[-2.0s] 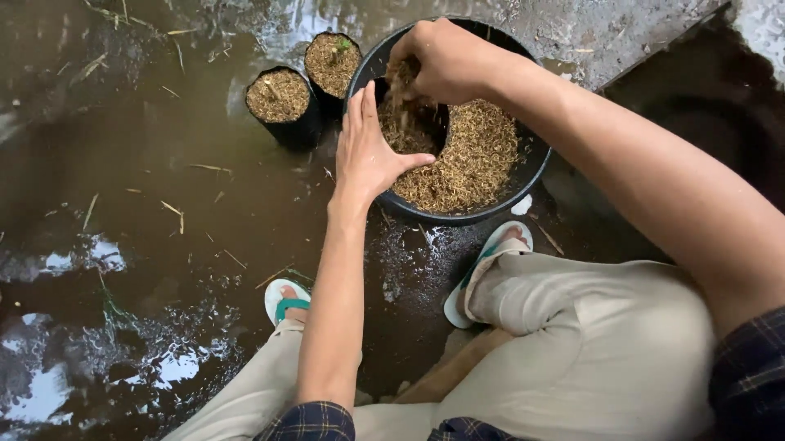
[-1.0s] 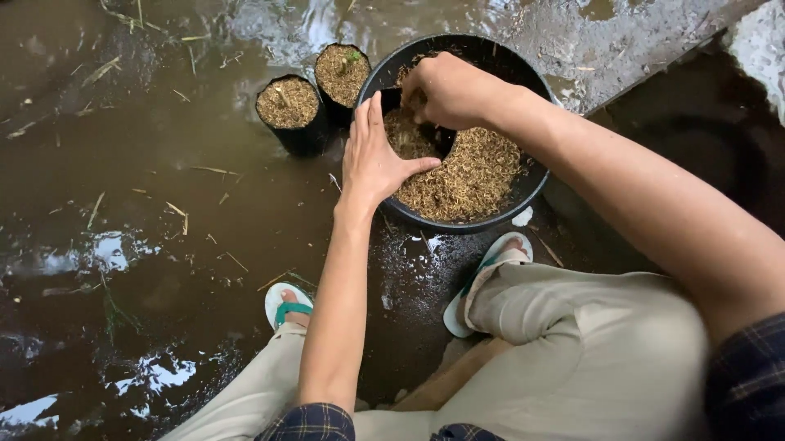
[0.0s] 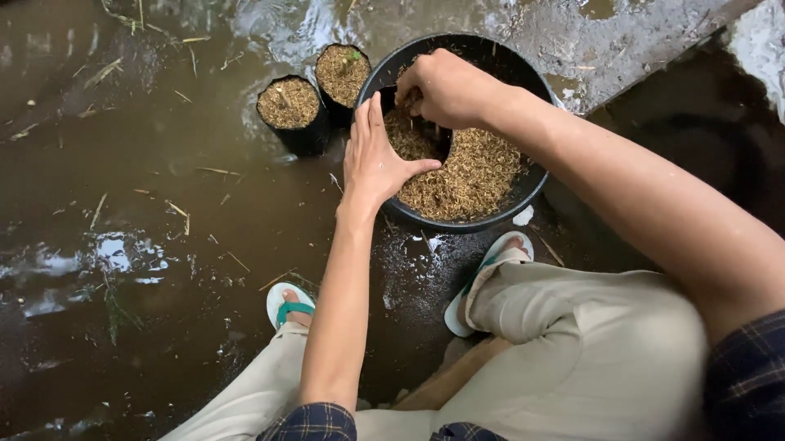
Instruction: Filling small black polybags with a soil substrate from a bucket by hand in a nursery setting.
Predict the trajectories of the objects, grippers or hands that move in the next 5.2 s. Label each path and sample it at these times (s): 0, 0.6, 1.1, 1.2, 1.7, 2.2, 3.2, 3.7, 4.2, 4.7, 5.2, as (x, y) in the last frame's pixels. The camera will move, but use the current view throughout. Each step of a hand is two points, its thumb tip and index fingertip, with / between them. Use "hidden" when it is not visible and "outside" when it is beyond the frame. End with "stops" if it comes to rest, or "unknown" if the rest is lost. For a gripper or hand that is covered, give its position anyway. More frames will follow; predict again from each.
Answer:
left hand: (440, 166)/(372, 93) (437, 166)/(372, 95) (430, 164)/(372, 95) (427, 165)/(373, 98) (412, 153)/(374, 102) stops
right hand: (425, 107)/(401, 98) (414, 123)/(399, 109) (418, 105)/(405, 90) (430, 103)/(409, 87) (435, 91)/(417, 82) (428, 114)/(409, 91) (465, 70)/(446, 61) (439, 212)/(448, 177) (452, 222)/(434, 208) (468, 230)/(452, 212) (496, 217)/(484, 201)

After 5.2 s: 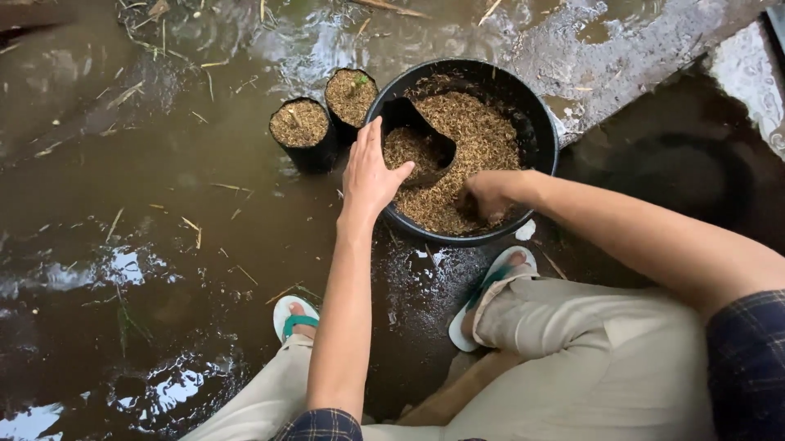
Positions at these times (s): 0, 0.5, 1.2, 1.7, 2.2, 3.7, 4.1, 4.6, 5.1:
left hand: (410, 165)/(378, 118) (408, 172)/(384, 116) (423, 182)/(384, 117) (423, 182)/(383, 118) (422, 183)/(383, 119) (406, 173)/(381, 123) (381, 173)/(378, 129) (391, 159)/(413, 114) (392, 164)/(414, 108)
right hand: (495, 226)/(484, 212) (482, 150)/(466, 133) (417, 126)/(399, 102) (417, 128)/(404, 111) (416, 141)/(404, 118) (424, 134)/(406, 134) (421, 127)/(413, 114) (446, 166)/(444, 166) (429, 166)/(417, 162)

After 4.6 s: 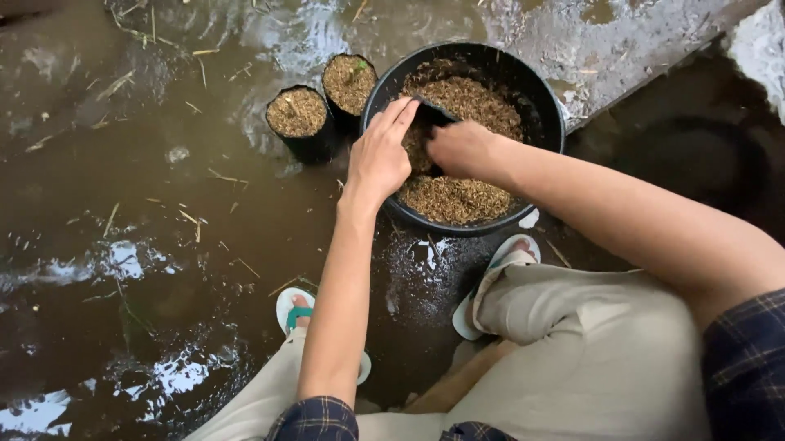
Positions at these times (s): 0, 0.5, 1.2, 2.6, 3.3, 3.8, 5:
black polybag: (423, 137) (430, 129) (427, 116) (427, 124) (428, 125) (433, 126) (434, 130)
left hand: (392, 149)/(414, 103) (393, 155)/(415, 96) (386, 126)/(380, 109) (398, 137)/(398, 108) (401, 140)/(401, 112) (442, 165)/(398, 111) (445, 168)/(396, 114)
right hand: (450, 155)/(448, 155) (432, 155)/(420, 151) (460, 107)/(490, 101) (463, 185)/(485, 150) (456, 225)/(468, 212) (463, 147)/(448, 145) (455, 100)/(422, 96)

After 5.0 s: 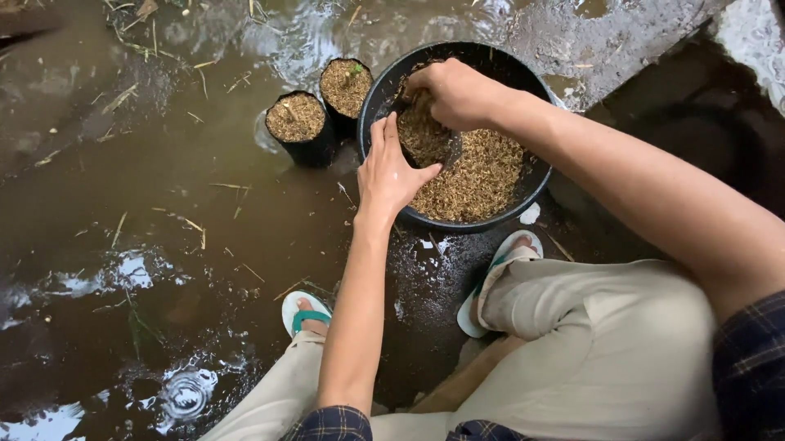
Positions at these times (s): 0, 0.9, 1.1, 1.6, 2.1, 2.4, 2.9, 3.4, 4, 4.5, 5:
black polybag: (426, 130) (418, 133) (440, 121) (432, 122) (430, 128) (431, 128) (427, 128) (435, 128) (430, 126) (422, 136) (427, 136)
left hand: (438, 167)/(387, 115) (403, 150)/(390, 119) (404, 162)/(404, 119) (409, 166)/(400, 123) (408, 170)/(394, 124) (405, 169)/(395, 123) (404, 170)/(395, 123) (405, 170)/(395, 124) (405, 173)/(395, 125) (406, 165)/(391, 121) (395, 129)/(391, 113)
right hand: (445, 98)/(411, 96) (457, 143)/(451, 143) (445, 165)/(447, 161) (439, 164)/(430, 152) (441, 166)/(447, 162) (435, 164)/(437, 157) (432, 167)/(439, 165) (426, 151)/(433, 147) (427, 159)/(427, 152) (440, 174)/(448, 171) (493, 120)/(489, 110)

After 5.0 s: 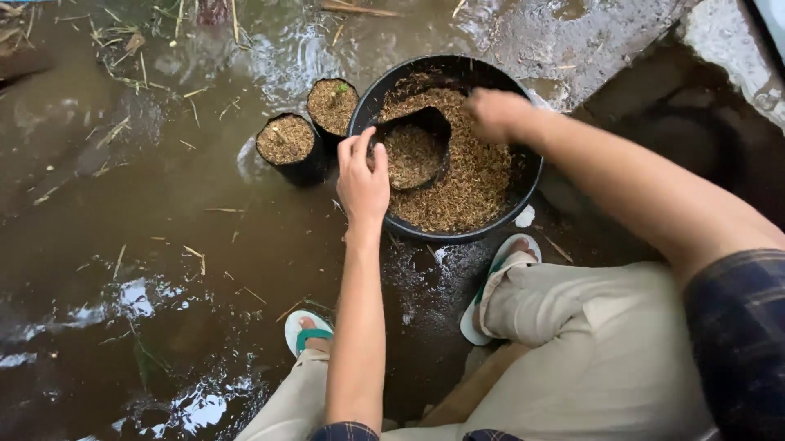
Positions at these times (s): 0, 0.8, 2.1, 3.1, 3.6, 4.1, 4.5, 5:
left hand: (379, 146)/(374, 129) (369, 161)/(360, 136) (383, 164)/(384, 143) (396, 177)/(380, 130) (393, 182)/(377, 126) (393, 180)/(384, 127) (395, 180)/(380, 125) (373, 172)/(386, 137)
right hand: (478, 127)/(473, 117) (419, 224)/(447, 197) (402, 139)/(393, 113) (414, 135)/(400, 134) (412, 149)/(402, 137) (411, 149)/(400, 135) (409, 156)/(405, 140) (418, 144)/(406, 144)

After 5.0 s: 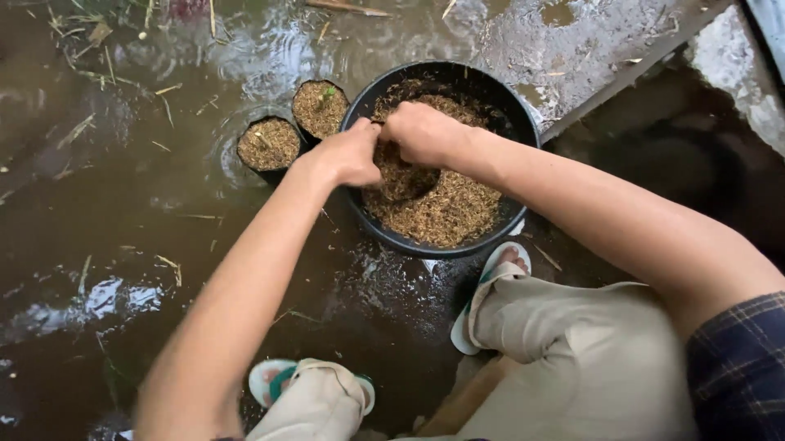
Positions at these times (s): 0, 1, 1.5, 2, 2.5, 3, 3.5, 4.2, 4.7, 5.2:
left hand: (360, 176)/(375, 139) (372, 179)/(377, 127) (374, 173)/(383, 125) (368, 172)/(383, 128) (367, 171)/(383, 127) (373, 177)/(379, 129) (376, 172)/(374, 131) (382, 169)/(389, 147) (376, 140)/(388, 153) (383, 159)/(386, 144)
right hand: (407, 148)/(395, 147) (426, 145)/(421, 144) (422, 177)/(423, 174) (411, 182)/(411, 174) (408, 199)/(418, 197) (408, 188)/(415, 182) (393, 126)/(388, 125) (431, 220)/(453, 188) (415, 241)/(426, 209) (443, 239)/(429, 223)

